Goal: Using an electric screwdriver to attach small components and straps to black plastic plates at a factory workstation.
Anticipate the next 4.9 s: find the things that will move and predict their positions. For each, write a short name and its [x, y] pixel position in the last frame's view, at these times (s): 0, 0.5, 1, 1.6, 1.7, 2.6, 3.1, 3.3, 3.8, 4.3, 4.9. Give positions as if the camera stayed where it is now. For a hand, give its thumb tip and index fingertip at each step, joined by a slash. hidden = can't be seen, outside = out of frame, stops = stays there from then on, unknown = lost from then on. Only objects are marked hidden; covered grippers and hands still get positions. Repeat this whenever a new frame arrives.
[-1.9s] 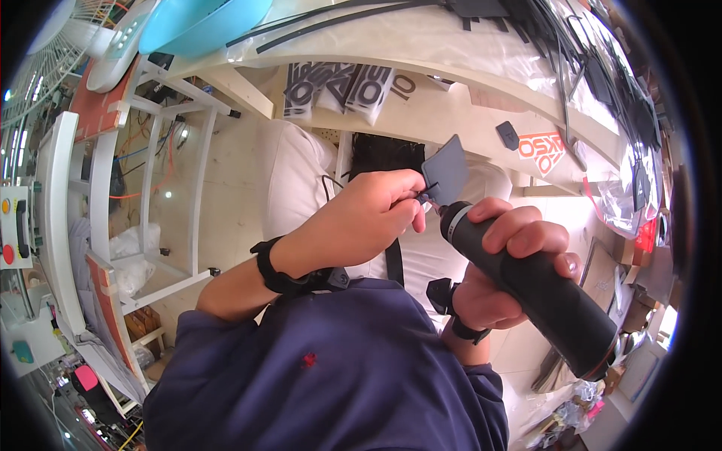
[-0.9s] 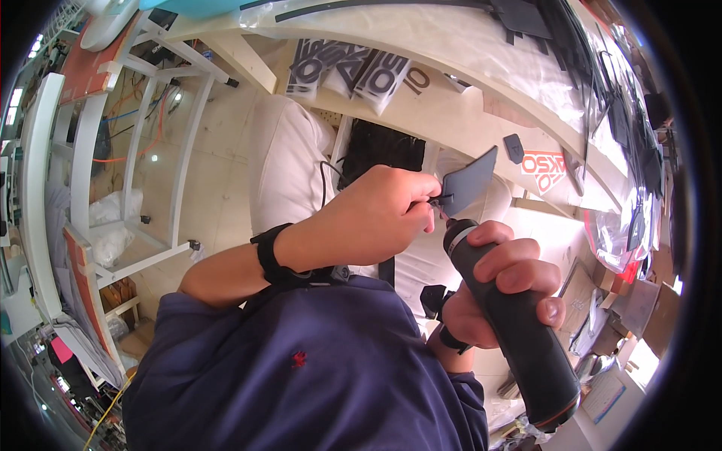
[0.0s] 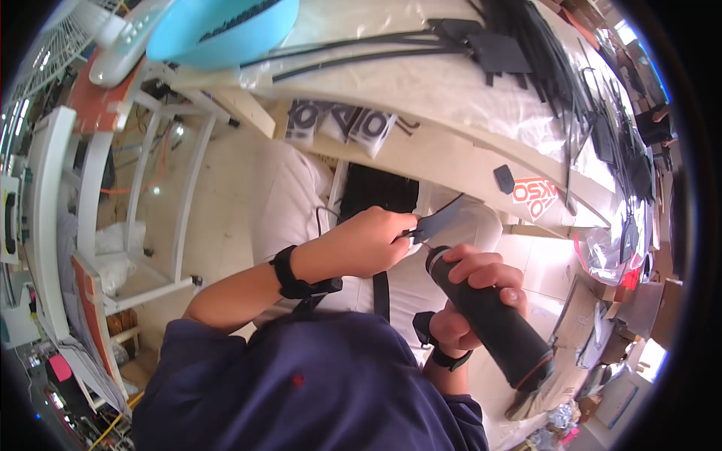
black electric screwdriver: [492, 317] [522, 323] [543, 358] [504, 351] [500, 350] [487, 344] [525, 319] [521, 314] [541, 339] [535, 364] [530, 368]
black plate with strap: [499, 53] [506, 53] [497, 143] [441, 218] [440, 216] [460, 227] hidden hidden hidden hidden hidden
black plate with strap: hidden hidden [505, 54] [505, 54] [505, 54] [505, 54] [505, 54] [502, 50] [500, 70] [462, 219] [465, 225]
left hand: [404, 241]/[413, 225] [471, 53]/[466, 45] [462, 169]/[464, 167] [415, 259]/[423, 256] [414, 257]/[423, 254] [415, 256]/[422, 253] [439, 137]/[439, 126] [465, 43]/[465, 35] [452, 80]/[456, 82] [426, 247]/[432, 242] [426, 258]/[428, 248]
right hand: [442, 350]/[513, 295] [489, 336]/[533, 292] [504, 382]/[562, 331] [476, 371]/[554, 327] [464, 379]/[542, 327] [440, 384]/[514, 328] [498, 334]/[542, 289] [488, 323]/[533, 283] [503, 342]/[553, 305] [492, 399]/[568, 342] [486, 391]/[564, 347]

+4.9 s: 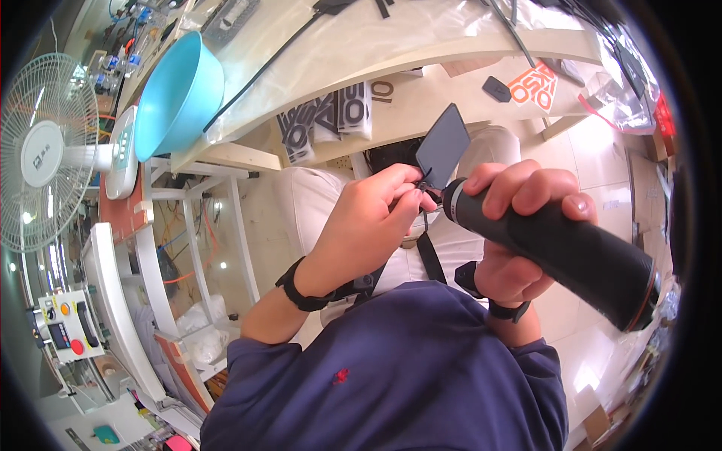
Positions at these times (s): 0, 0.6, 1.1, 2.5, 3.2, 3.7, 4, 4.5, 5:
black electric screwdriver: [549, 248] [526, 276] [511, 254] hidden [502, 218] [468, 203] [464, 215] [460, 225] [450, 238]
black plate with strap: [442, 147] [465, 169] [455, 189] hidden hidden hidden hidden hidden hidden
black plate with strap: [335, 5] [335, 5] [335, 5] [338, 93] [397, 163] [401, 164] [405, 171] [404, 171] [418, 170]
left hand: [417, 194]/[420, 186] [416, 200]/[426, 191] [411, 203]/[422, 197] [307, 131]/[310, 117] [390, 197]/[402, 205] [403, 213]/[412, 203] [405, 217]/[413, 213] [404, 220]/[412, 213] [405, 224]/[415, 219]
right hand: [510, 299]/[580, 199] [486, 340]/[563, 251] [472, 308]/[538, 218] unknown

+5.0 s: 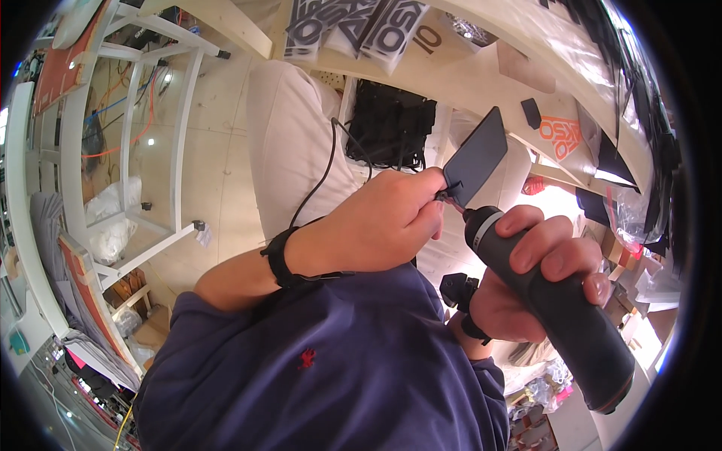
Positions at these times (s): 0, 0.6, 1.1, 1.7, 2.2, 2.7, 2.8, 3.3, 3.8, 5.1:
black electric screwdriver: [553, 304] [549, 302] [550, 243] [562, 213] [529, 153] [613, 221] [566, 197] [485, 160] [480, 156] [493, 162]
left hand: [434, 206]/[442, 204] [432, 206]/[440, 203] [425, 188]/[425, 183] [509, 113]/[514, 94] [578, 241]/[628, 147] [637, 277]/[672, 230] unknown
right hand: [512, 366]/[596, 289] [500, 357]/[590, 278] [512, 273]/[561, 207] [529, 208]/[558, 182] [466, 168]/[523, 99] [520, 186]/[549, 141] [509, 190]/[543, 157] [471, 170]/[477, 155] [467, 166]/[471, 155] [476, 171]/[481, 146]

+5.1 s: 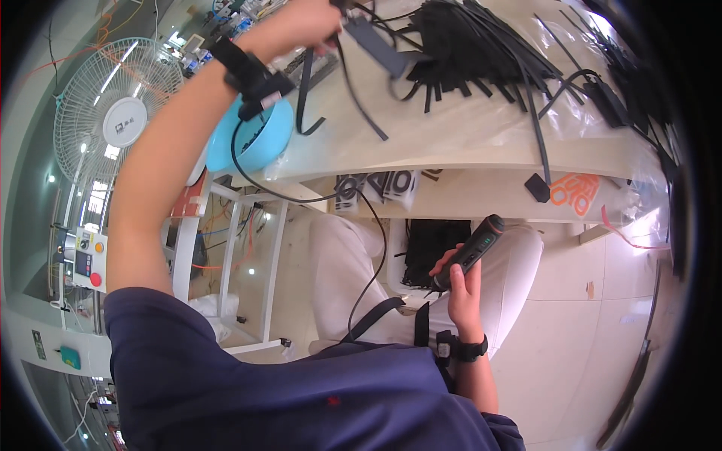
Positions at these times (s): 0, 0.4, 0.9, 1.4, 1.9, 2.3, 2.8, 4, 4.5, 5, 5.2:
black electric screwdriver: [469, 254] [483, 254] [494, 244] [486, 248] [482, 251] [510, 253] [517, 253] [450, 283] [446, 295] [445, 296] [470, 269]
black plate with strap: hidden hidden hidden [422, 67] [431, 52] [410, 67] [420, 213] [425, 222] [433, 228] [445, 249] [442, 240]
black plate with strap: [376, 46] [374, 111] [382, 113] stops
left hand: [336, 16]/[337, 17] [334, 96]/[335, 73] [394, 51]/[397, 13] [418, 92]/[408, 80] [412, 68]/[406, 64] [389, 93]/[401, 99] [404, 241]/[425, 231] [408, 256]/[419, 256] [408, 263]/[418, 268] [416, 273]/[426, 276] [419, 263]/[429, 256]
right hand: [453, 266]/[458, 245] [462, 272]/[469, 239] [485, 262]/[488, 222] [480, 265]/[476, 232] [470, 266]/[468, 235] [499, 270]/[501, 229] [510, 279]/[547, 187] [439, 323]/[464, 234] [427, 331]/[458, 250] [420, 320]/[445, 258] [453, 290]/[467, 236]

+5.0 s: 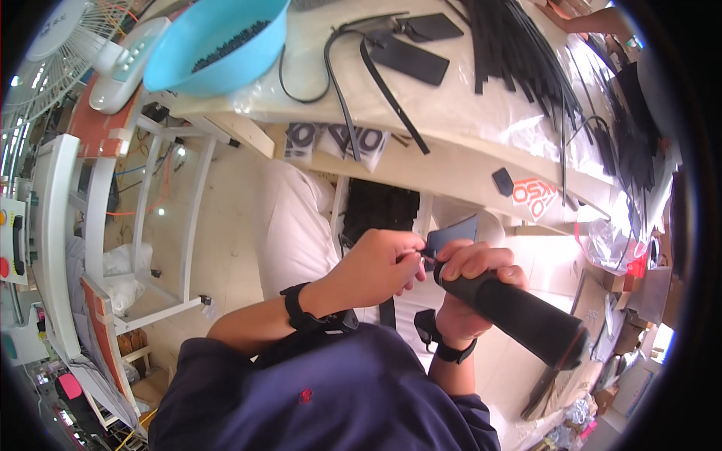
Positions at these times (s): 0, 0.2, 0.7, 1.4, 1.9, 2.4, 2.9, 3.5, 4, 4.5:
black electric screwdriver: [511, 312] [511, 276] [521, 272] [566, 321] [543, 342] [535, 344] [508, 372] [502, 374] [504, 362] [518, 313]
black plate with strap: [451, 236] [438, 220] hidden hidden hidden hidden hidden hidden hidden hidden
black plate with strap: [432, 27] [432, 27] [439, 24] [481, 92] [455, 232] [449, 224] [458, 221] [465, 230] [465, 235] hidden
left hand: [416, 258]/[423, 260] [412, 243]/[418, 234] [404, 27]/[393, 24] [443, 110]/[440, 129] [431, 267]/[446, 264] [425, 263]/[438, 261] [429, 265]/[432, 275] [427, 269]/[432, 276] [425, 270]/[426, 278] [398, 113]/[400, 99]
right hand: [484, 337]/[506, 268] [499, 298]/[504, 238] [505, 295]/[511, 240] [558, 355]/[581, 280] [527, 387]/[574, 303] [516, 384]/[565, 301] [470, 410]/[533, 342] [465, 409]/[524, 346] [463, 391]/[513, 324] [492, 328]/[517, 275]

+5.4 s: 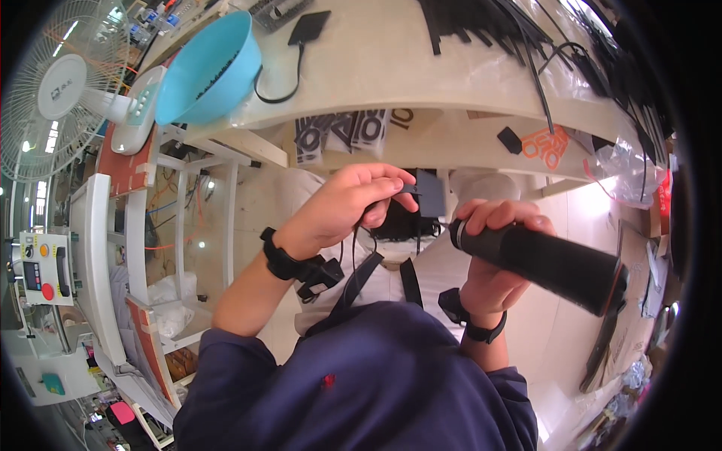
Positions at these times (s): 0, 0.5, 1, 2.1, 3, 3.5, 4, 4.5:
black electric screwdriver: [539, 263] [524, 267] [518, 267] [499, 308] [468, 298] [497, 263] [495, 261] [546, 264]
black plate with strap: [428, 194] [414, 199] [436, 198] [463, 225] [457, 223] hidden hidden hidden
black plate with strap: [309, 28] [309, 28] [309, 28] [309, 28] [309, 28] [309, 28] [317, 28] [416, 141]
left hand: [397, 187]/[412, 184] [398, 224]/[416, 217] [417, 237]/[433, 228] [428, 245]/[427, 251] [415, 239]/[429, 236] [337, 90]/[336, 81] [292, 50]/[289, 36] [393, 190]/[409, 180]
right hand: [516, 287]/[529, 211] [507, 297]/[519, 211] [505, 315]/[522, 217] [475, 345]/[500, 261] [429, 314]/[457, 254] [467, 280]/[485, 224] [463, 277]/[479, 223] [534, 306]/[550, 213]

